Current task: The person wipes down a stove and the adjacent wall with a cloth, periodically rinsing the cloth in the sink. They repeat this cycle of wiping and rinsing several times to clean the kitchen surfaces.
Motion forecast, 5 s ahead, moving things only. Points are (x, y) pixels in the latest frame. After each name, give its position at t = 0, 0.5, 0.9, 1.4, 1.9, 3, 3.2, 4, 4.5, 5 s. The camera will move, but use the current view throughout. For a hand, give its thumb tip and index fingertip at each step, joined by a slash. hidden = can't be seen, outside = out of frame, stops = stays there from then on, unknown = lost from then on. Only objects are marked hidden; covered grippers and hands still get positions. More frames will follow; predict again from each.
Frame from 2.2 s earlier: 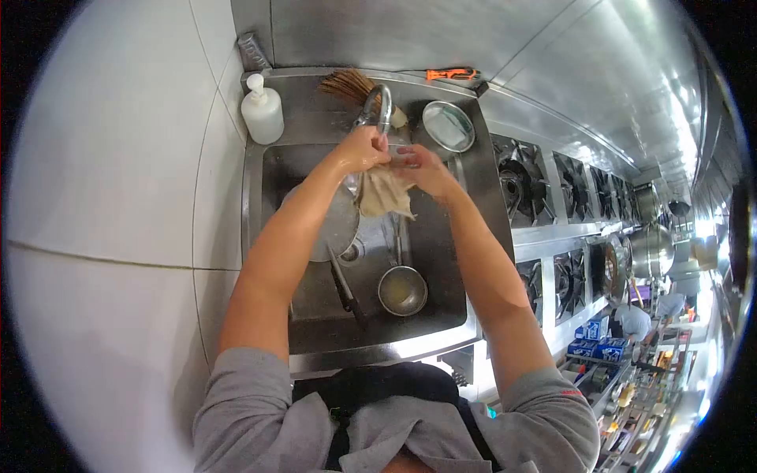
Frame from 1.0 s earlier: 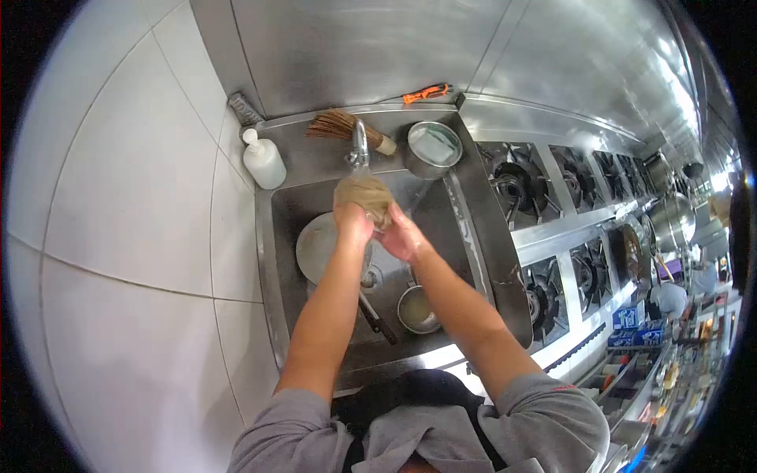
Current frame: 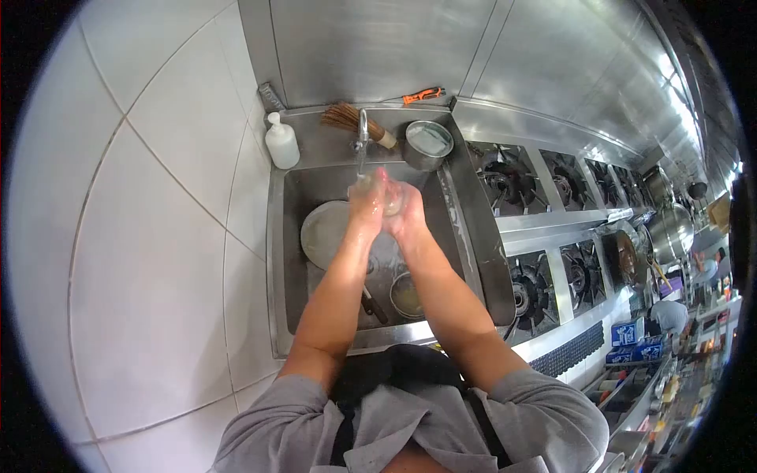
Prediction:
beige cleaning cloth: (388, 199) (404, 245) (389, 221) (374, 199) (355, 181) (370, 176) (366, 176) (343, 198) (361, 170) (343, 211)
left hand: (382, 176)/(389, 187) (429, 267)/(418, 262) (418, 280)/(416, 275) (363, 206)/(358, 200) (347, 183)/(344, 170) (364, 162)/(363, 158) (362, 168)/(363, 165) (357, 154)/(358, 164) (348, 160)/(355, 160) (347, 156)/(349, 173)
right hand: (395, 180)/(389, 180) (366, 233)/(359, 232) (373, 250)/(365, 246) (383, 181)/(378, 186) (351, 155)/(357, 156) (366, 148)/(369, 144) (369, 158)/(375, 158) (361, 159)/(347, 167) (381, 143)/(366, 149) (362, 167)/(350, 173)

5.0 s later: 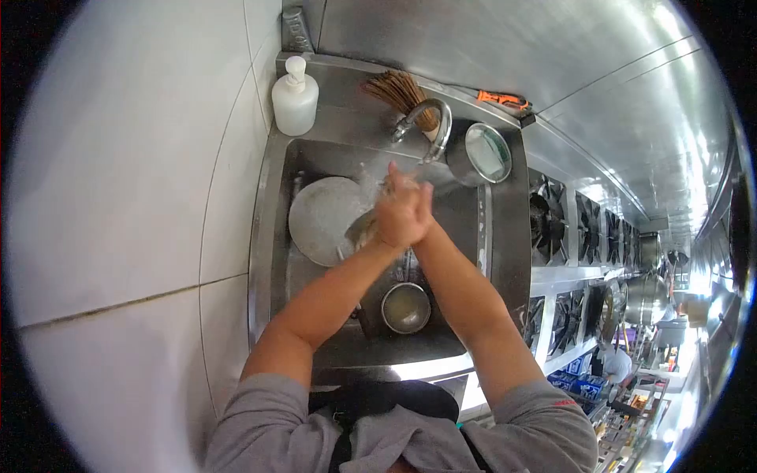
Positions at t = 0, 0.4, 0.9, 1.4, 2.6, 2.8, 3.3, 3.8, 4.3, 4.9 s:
beige cleaning cloth: (365, 229) (407, 196) (356, 212) (381, 214) (398, 214) (406, 197) (378, 217) (419, 194) (394, 202) (379, 216)
left hand: (392, 157)/(387, 179) (399, 177)/(389, 180) (423, 178)/(411, 192) (391, 161)/(369, 175) (386, 212)/(389, 204) (397, 191)/(400, 187) (398, 164)/(389, 182) (394, 190)/(390, 197) (404, 175)/(395, 187) (413, 184)/(395, 191)
right hand: (405, 173)/(385, 173) (436, 158)/(419, 159) (416, 173)/(395, 175) (398, 183)/(397, 182) (418, 182)/(413, 179) (437, 169)/(416, 166) (404, 179)/(387, 178) (450, 166)/(430, 161) (403, 174)/(386, 173) (397, 198)/(400, 185)

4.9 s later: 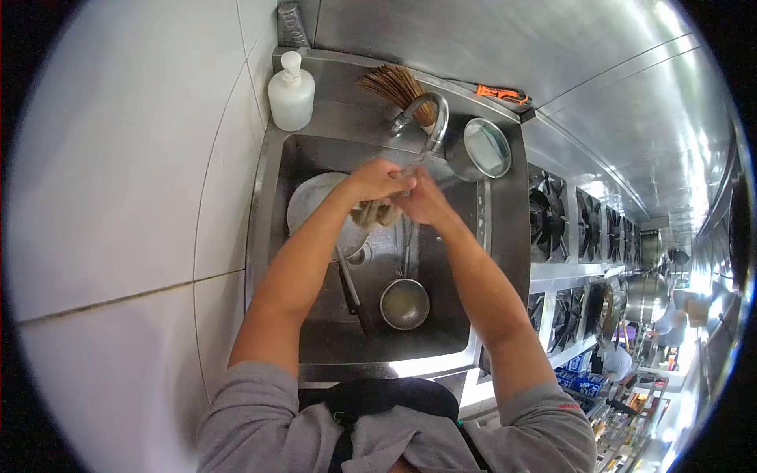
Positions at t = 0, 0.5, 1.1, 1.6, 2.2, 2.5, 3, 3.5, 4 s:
beige cleaning cloth: (376, 212) (367, 192) (382, 206) (389, 221) (387, 219) (421, 216) (430, 264) (456, 293) (453, 283)
left hand: (410, 180)/(392, 187) (433, 187)/(425, 191) (382, 152)/(374, 158) (426, 183)/(427, 174) (424, 187)/(417, 179) (458, 271)/(455, 245) (418, 275)/(403, 245) (443, 302)/(437, 278) (425, 239)/(443, 245)
right hand: (394, 193)/(397, 180) (418, 162)/(403, 160) (414, 152)/(402, 166) (388, 146)/(389, 129) (404, 225)/(408, 196) (414, 211)/(416, 198) (454, 252)/(440, 242) (492, 274)/(478, 255) (490, 274)/(471, 272)

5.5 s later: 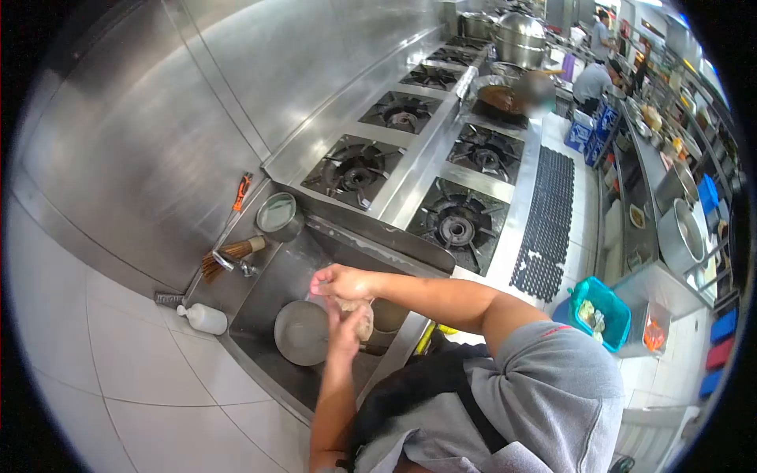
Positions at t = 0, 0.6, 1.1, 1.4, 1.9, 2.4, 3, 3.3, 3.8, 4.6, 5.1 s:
beige cleaning cloth: (358, 317) (338, 332) (337, 324) (335, 300) (304, 296) (303, 278) (287, 274) (297, 303) (299, 275) (286, 272) (294, 273)
left hand: (363, 308)/(341, 292) (342, 313)/(353, 318) (349, 316)/(348, 315) (335, 308)/(327, 296) (308, 293)/(312, 291) (308, 285)/(301, 285) (295, 279)/(290, 275) (314, 293)/(306, 294) (301, 285)/(296, 284) (290, 286)/(284, 276) (312, 280)/(304, 288)
right hand: (312, 291)/(315, 297) (348, 311)/(327, 311) (345, 304)/(322, 294) (349, 306)/(346, 299) (321, 287)/(290, 287) (308, 277)/(308, 271) (314, 285)/(297, 272) (302, 281)/(281, 279) (305, 276)/(304, 269) (309, 283)/(290, 260) (296, 269)/(293, 263)

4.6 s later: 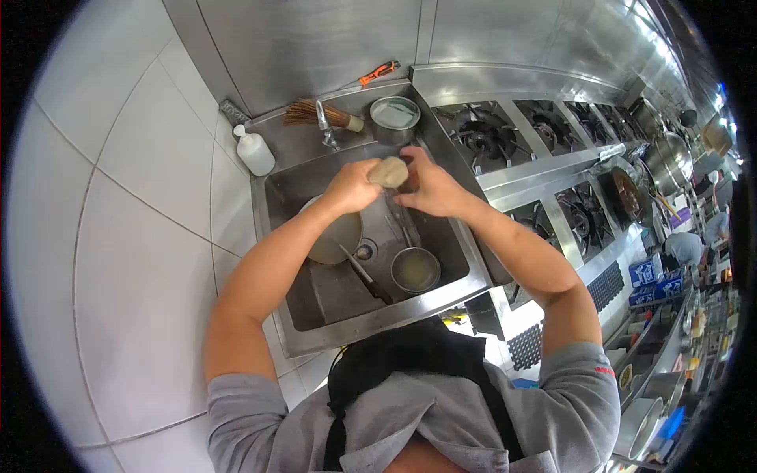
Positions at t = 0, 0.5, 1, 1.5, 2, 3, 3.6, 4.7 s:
beige cleaning cloth: (388, 173) (401, 180) (397, 177) (399, 179) (321, 190) (355, 379) (396, 418) (432, 445)
left hand: (380, 187)/(382, 174) (411, 200)/(398, 201) (391, 179)/(383, 171) (393, 169)/(388, 162) (337, 203)/(330, 200) (306, 375)/(315, 363) (364, 410)/(360, 402) (422, 462)/(409, 458)
right hand: (403, 200)/(401, 166) (406, 179)/(408, 172) (397, 187)/(400, 186) (387, 202)/(407, 198) (404, 258)/(403, 243) (408, 376)/(395, 365) (436, 396)/(435, 386) (421, 402)/(423, 404)

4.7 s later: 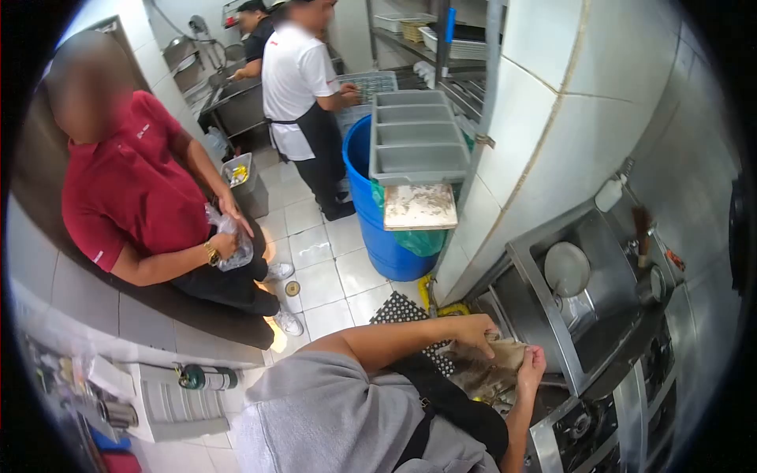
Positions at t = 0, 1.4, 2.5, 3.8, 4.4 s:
beige cleaning cloth: (487, 369) (479, 306) (379, 367) (407, 295) (378, 295)
left hand: (491, 357)/(487, 346) (286, 87)/(304, 92) (339, 395)/(331, 398) (337, 274)/(339, 275) (332, 335)/(333, 334)
right hand: (530, 348)/(525, 351) (507, 294)/(510, 299) (428, 345)/(425, 339) (463, 284)/(459, 278) (438, 272)/(429, 266)

